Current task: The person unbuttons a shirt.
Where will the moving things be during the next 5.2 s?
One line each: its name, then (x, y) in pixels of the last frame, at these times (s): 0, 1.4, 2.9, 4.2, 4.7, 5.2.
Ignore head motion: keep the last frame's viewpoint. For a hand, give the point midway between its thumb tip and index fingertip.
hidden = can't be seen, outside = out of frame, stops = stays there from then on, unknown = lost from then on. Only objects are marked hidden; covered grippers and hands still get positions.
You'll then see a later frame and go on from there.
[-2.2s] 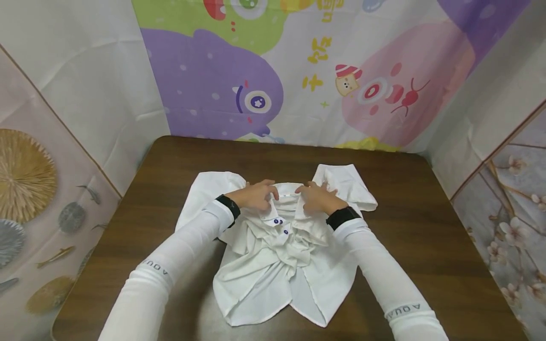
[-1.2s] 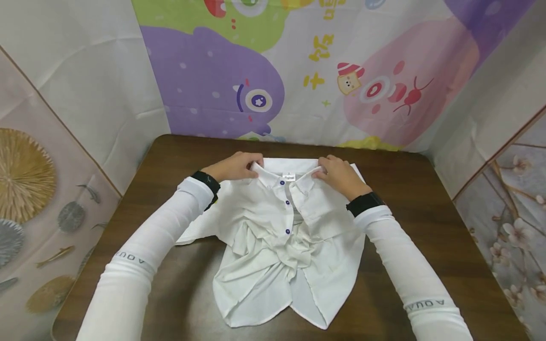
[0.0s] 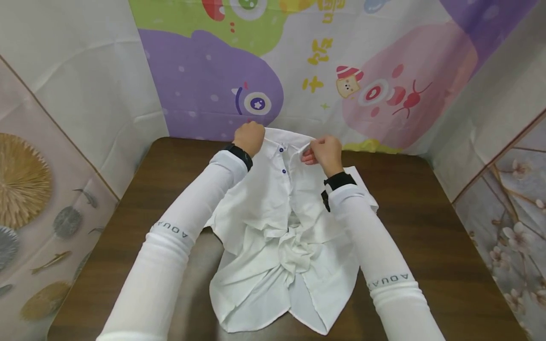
left hand: (258, 138) (252, 172) (226, 180) (225, 174) (249, 175) (242, 176)
right hand: (307, 145) (311, 170) (332, 176) (338, 176) (321, 180) (325, 181)

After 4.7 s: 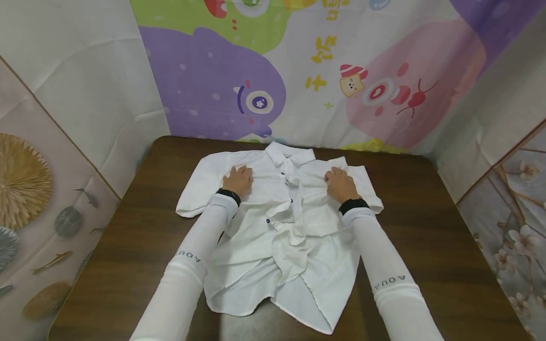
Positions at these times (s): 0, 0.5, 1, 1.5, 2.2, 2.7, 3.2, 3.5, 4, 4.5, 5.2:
white short-sleeved shirt: (284, 227) (284, 228) (283, 228) (284, 228) (284, 231) (285, 233) (285, 237) (285, 237) (286, 236) (288, 239) (288, 240)
left hand: (251, 175) (244, 176) (239, 177) (243, 176) (276, 209) (267, 215) (261, 237) (256, 241) (244, 199) (240, 193) (247, 226)
right hand: (323, 180) (328, 181) (330, 182) (325, 180) (297, 219) (307, 217) (301, 233) (310, 235) (321, 251) (334, 259) (300, 239)

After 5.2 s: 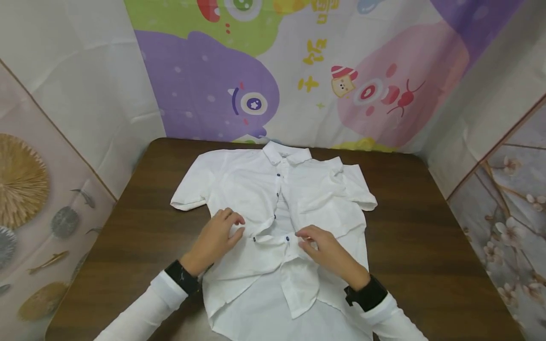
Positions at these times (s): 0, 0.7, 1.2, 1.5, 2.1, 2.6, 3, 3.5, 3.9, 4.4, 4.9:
white short-sleeved shirt: (283, 237) (276, 234) (272, 237) (272, 237) (274, 239) stops
left hand: (242, 224) (236, 282) (236, 284) (234, 283) (181, 291) (195, 263) (258, 225) (264, 223) (262, 220) (260, 213) (248, 178)
right hand: (294, 236) (273, 239) (262, 230) (259, 228) (258, 253) (272, 256) (298, 251) (326, 243) (309, 249) (283, 251) (328, 184)

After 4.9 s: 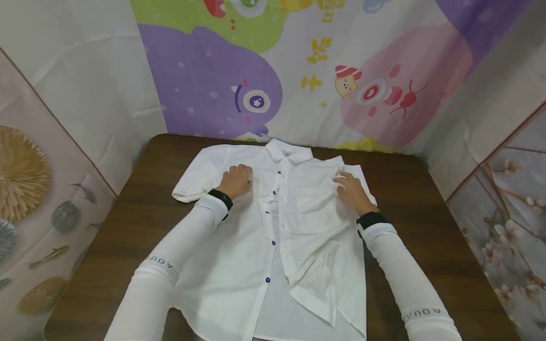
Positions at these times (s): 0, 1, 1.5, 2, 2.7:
left hand: (250, 177) (231, 175) (268, 175) (306, 208) unknown
right hand: (330, 183) (326, 186) (326, 247) (320, 285) unknown

